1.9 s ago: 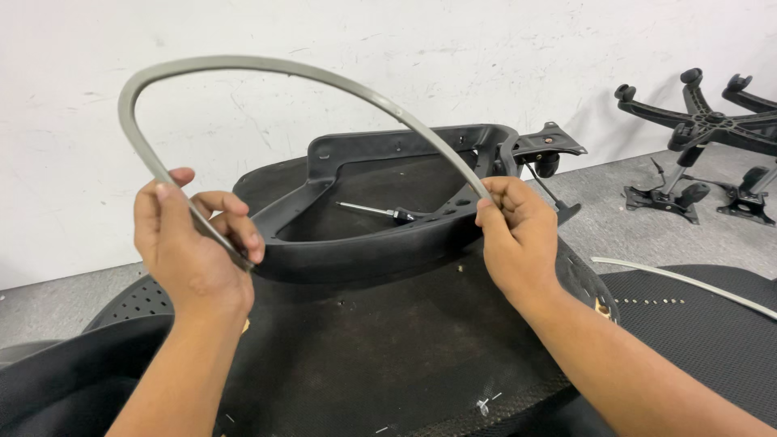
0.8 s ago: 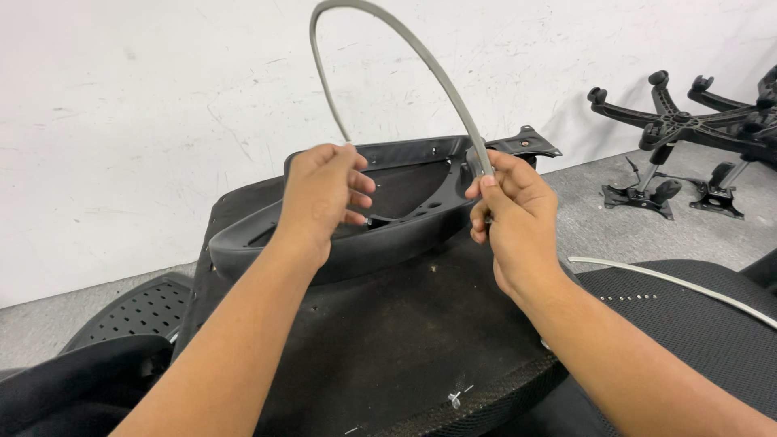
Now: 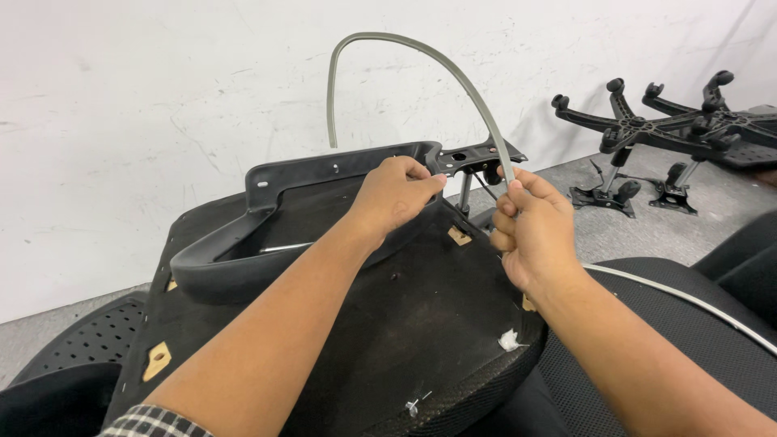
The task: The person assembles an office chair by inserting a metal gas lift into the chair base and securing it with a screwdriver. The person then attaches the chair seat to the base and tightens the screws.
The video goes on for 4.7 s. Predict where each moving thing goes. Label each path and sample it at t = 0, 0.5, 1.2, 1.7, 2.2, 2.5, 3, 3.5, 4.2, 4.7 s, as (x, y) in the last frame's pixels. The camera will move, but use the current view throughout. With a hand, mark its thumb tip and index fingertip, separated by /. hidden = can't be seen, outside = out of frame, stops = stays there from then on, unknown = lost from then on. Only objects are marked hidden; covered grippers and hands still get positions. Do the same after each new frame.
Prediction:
gray curved trim strip: (415, 44) (490, 61) (516, 101) (540, 137) (577, 187) (593, 219) (637, 270) (635, 269) (582, 260) (582, 260)
black plastic loop armrest: (322, 249) (318, 239) (353, 271) (351, 274) (350, 272) (351, 274) (350, 276) (351, 276) (347, 275) (387, 265)
left hand: (442, 181)/(429, 189) (457, 211)/(422, 202) (501, 287)/(449, 251) (509, 316)/(462, 226) (493, 322)/(458, 234) (490, 326)/(460, 236) (490, 327)/(460, 238) (491, 326)/(463, 241) (496, 292)/(456, 256) (414, 310)/(369, 276)
right hand: (514, 182)/(501, 174) (572, 194)/(558, 184) (602, 223)/(587, 216) (634, 250)/(612, 249) (675, 300)/(658, 311) (718, 350)/(699, 357) (752, 372)/(750, 385) (717, 329)/(737, 334) (551, 204)/(554, 180) (443, 221)/(429, 223)

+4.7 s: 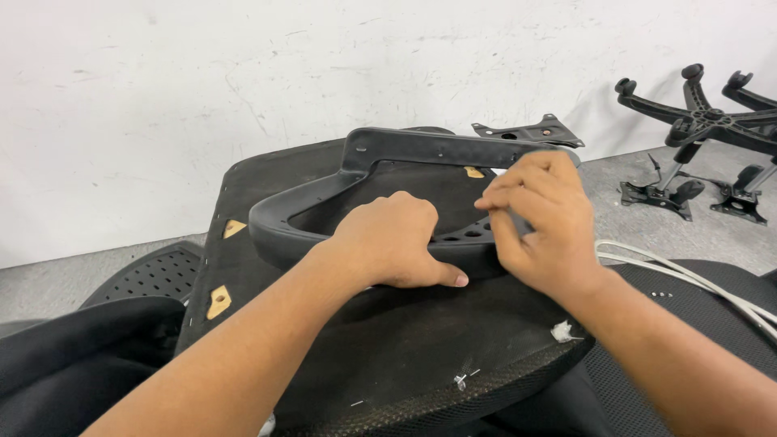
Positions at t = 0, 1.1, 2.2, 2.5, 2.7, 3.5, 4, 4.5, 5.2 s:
black plastic loop armrest: (431, 243) (394, 219) (381, 235) (378, 237) (385, 241) (410, 244) (414, 256) (410, 257) (401, 231)
black-handled screwdriver: hidden (405, 274) (499, 206) (488, 209) (485, 208) (487, 216) (496, 219) (497, 229) (495, 234)
left hand: (457, 290)/(410, 252) (413, 257)/(380, 220) (251, 199)/(238, 186) (254, 217)/(228, 207) (286, 227)/(227, 223) (317, 196)/(313, 203) (296, 218)/(288, 232) (372, 287)/(350, 293) (344, 299)/(321, 275)
right hand: (498, 202)/(485, 202) (459, 282)/(434, 252) (547, 186)/(566, 153) (537, 190)/(550, 160) (534, 186)/(543, 153) (530, 181)/(527, 157) (536, 181)/(533, 156) (531, 175)/(531, 172) (529, 177)/(531, 174)

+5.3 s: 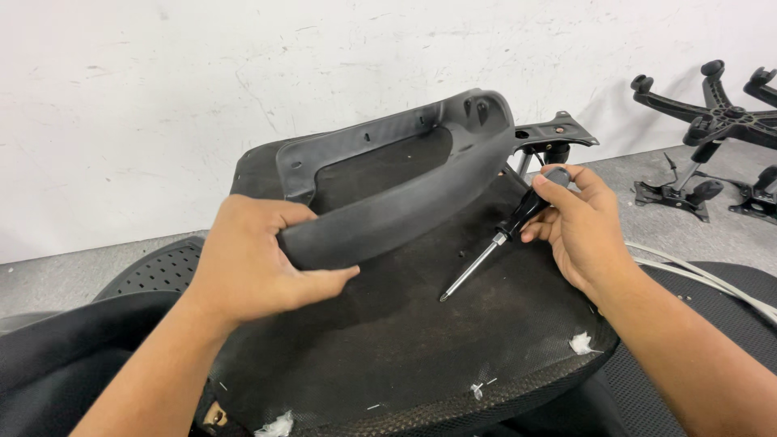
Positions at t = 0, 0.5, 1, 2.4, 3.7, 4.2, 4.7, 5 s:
black plastic loop armrest: (401, 206) (311, 96) (274, 123) (250, 182) (245, 185) (226, 190) stops
black-handled screwdriver: (504, 234) (502, 230) (477, 224) (428, 212) (445, 202) (441, 206) stops
left hand: (340, 277)/(318, 253) (284, 172)/(282, 172) (196, 168)/(202, 163) (169, 229)/(192, 230) (153, 228)/(167, 227) (122, 228)/(141, 235) (67, 220)/(159, 223) (139, 236)/(168, 244)
right hand: (541, 178)/(544, 173) (543, 177)/(546, 173) (521, 185)/(518, 179) (453, 214)/(456, 199) (471, 205)/(481, 192) (464, 208)/(471, 192) (465, 217)/(469, 197) (465, 220)/(469, 199)

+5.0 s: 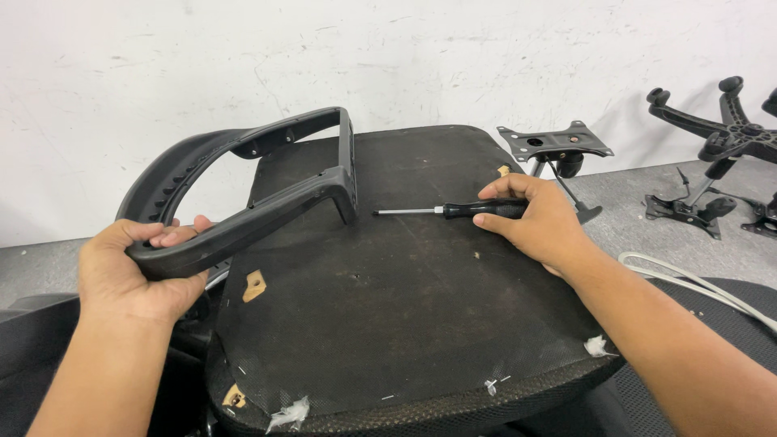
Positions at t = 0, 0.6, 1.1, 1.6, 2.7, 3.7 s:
black plastic loop armrest: (243, 191) (240, 190) (240, 196) (234, 193) (204, 198) (166, 193)
left hand: (154, 227)/(180, 237) (153, 235)/(181, 236) (149, 246)/(171, 236) (147, 243)/(170, 240) (112, 243)/(149, 242) (77, 241)/(101, 233)

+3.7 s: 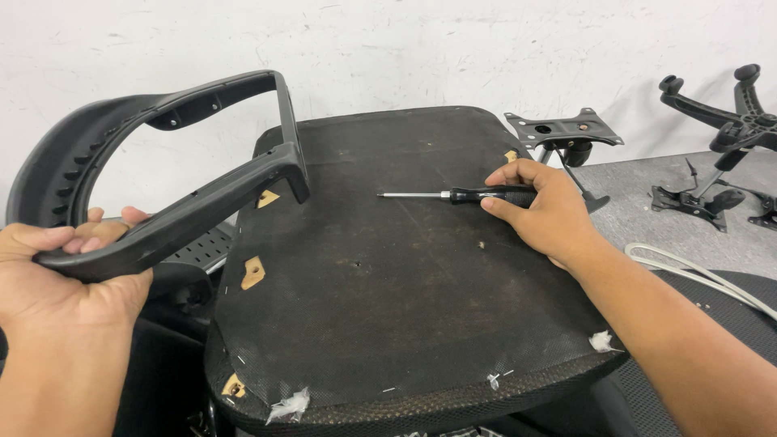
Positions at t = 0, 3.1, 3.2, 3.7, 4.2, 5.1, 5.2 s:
black plastic loop armrest: (164, 176) (54, 256) stops

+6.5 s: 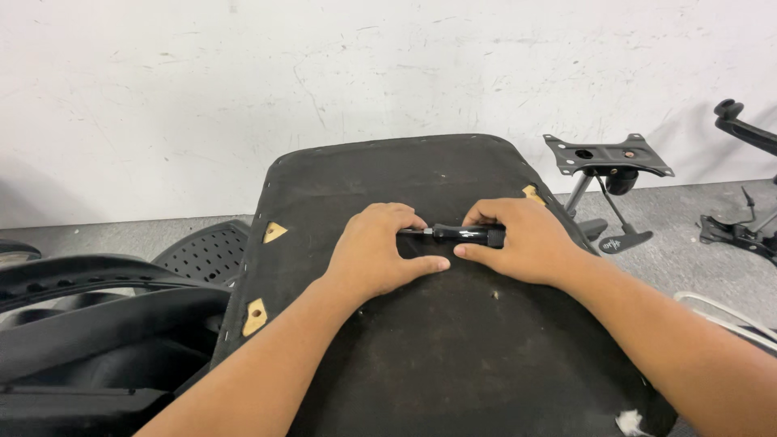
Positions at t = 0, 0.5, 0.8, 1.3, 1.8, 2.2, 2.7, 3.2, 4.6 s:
left hand: (442, 267)/(419, 233) (431, 248)/(424, 228) (432, 247)/(426, 226) (440, 257)/(430, 233) (446, 266)/(427, 230) (437, 274)/(422, 229) (439, 261)/(425, 229) (446, 274)/(428, 230) (438, 261)/(429, 248)

